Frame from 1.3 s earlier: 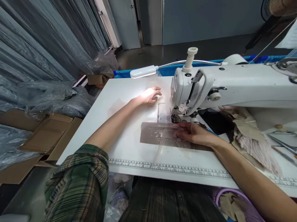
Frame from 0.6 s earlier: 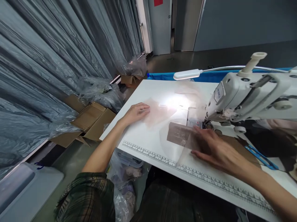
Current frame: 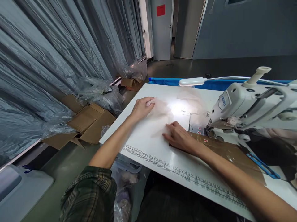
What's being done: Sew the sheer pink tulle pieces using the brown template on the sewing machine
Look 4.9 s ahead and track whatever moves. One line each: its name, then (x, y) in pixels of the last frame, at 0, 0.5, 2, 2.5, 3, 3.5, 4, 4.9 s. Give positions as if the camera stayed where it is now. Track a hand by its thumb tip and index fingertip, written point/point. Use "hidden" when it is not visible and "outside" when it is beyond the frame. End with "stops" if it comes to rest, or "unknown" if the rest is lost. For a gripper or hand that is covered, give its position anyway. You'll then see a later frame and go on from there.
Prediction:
sheer pink tulle piece: (160, 123) (165, 124) (216, 152) (217, 153) (206, 151) (201, 146) (204, 146) (213, 150)
pile of pink tulle pieces: (157, 109) (158, 118) (164, 114) stops
left hand: (154, 105)/(156, 101) (159, 125)/(158, 123) (172, 118)/(177, 113) (203, 144)/(202, 143) (220, 152)/(213, 148) (194, 128)/(191, 124) (185, 143)/(192, 150) (205, 150)/(211, 141)
right hand: (165, 135)/(165, 133) (176, 130)/(171, 120) (222, 136)/(211, 141) (227, 158)/(214, 145) (218, 158)/(206, 131) (218, 144)/(216, 147) (223, 154)/(213, 150) (220, 148)/(222, 150)

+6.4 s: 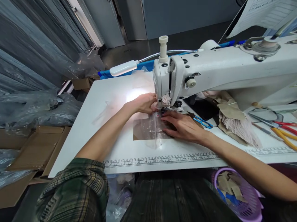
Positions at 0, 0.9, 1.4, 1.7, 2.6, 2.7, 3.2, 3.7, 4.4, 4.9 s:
sheer pink tulle piece: (154, 126) (156, 117) (159, 126) stops
left hand: (158, 111)/(160, 107) (150, 113)/(150, 118) (152, 134)/(158, 136) (158, 134)/(159, 135) (158, 134)/(161, 134) (158, 134)/(161, 134) (158, 135)/(162, 134) (158, 134)/(162, 133) (160, 146)/(163, 124) (160, 138)/(162, 123)
right hand: (165, 129)/(162, 122) (173, 122)/(168, 122) (175, 123)/(170, 127) (171, 126)/(162, 121) (173, 125)/(163, 122) (176, 123)/(165, 120) (175, 128)/(165, 126) (172, 132)/(163, 131) stops

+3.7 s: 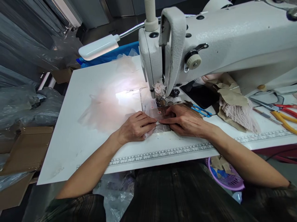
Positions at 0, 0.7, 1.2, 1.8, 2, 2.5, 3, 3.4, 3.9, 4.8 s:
left hand: (153, 129)/(157, 128) (156, 143)/(157, 118) (156, 133)/(157, 116) (157, 127)/(157, 113) (158, 125)/(157, 114) (157, 120)/(157, 112) (155, 116)/(156, 106) stops
right hand: (169, 125)/(158, 124) (169, 124)/(159, 123) (169, 124)/(159, 124) (169, 124)/(158, 123) (169, 124)/(158, 123) (169, 123)/(158, 122) (167, 118)/(158, 115) stops

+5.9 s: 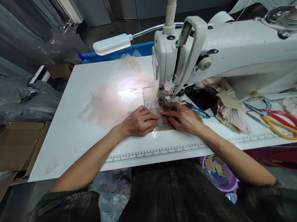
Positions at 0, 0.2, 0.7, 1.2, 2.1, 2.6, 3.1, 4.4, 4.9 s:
sheer pink tulle piece: (155, 113) (155, 113) (157, 112) (155, 108) (153, 101) (152, 97) (151, 95) (145, 87) (145, 87)
sheer pink tulle piece: hidden hidden hidden hidden hidden hidden hidden (111, 110) (116, 112)
pile of pink tulle pieces: (104, 106) (104, 106) (104, 106) (104, 106) (104, 106) (104, 106) (104, 106) (93, 116) (78, 113)
left hand: (155, 125)/(157, 125) (155, 125)/(158, 125) (155, 129)/(157, 126) (155, 127)/(157, 123) (157, 122)/(159, 111) (156, 121)/(159, 107) (157, 121)/(159, 104) (108, 97)/(112, 94) (119, 120)/(120, 118)
right hand: (168, 117)/(160, 113) (167, 117)/(160, 113) (168, 118)/(160, 113) (166, 116)/(160, 109) (166, 116)/(161, 109) (172, 109)/(165, 108) (176, 104)/(175, 102) unknown

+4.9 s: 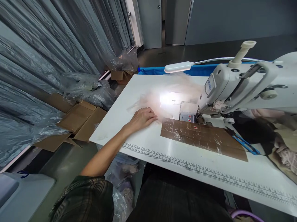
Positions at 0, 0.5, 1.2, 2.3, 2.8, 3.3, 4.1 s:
sheer pink tulle piece: (157, 113) (168, 134) (181, 135) (191, 132) (181, 131) (184, 137) (187, 136)
pile of pink tulle pieces: (148, 104) (148, 104) (148, 104) (148, 104) (148, 104) (148, 104) (150, 119)
left hand: (157, 119)/(157, 119) (175, 145)/(175, 141) (159, 118)/(171, 113) (183, 129)/(188, 116) (180, 124)/(183, 115) (170, 112)/(175, 103) (157, 113)/(158, 107)

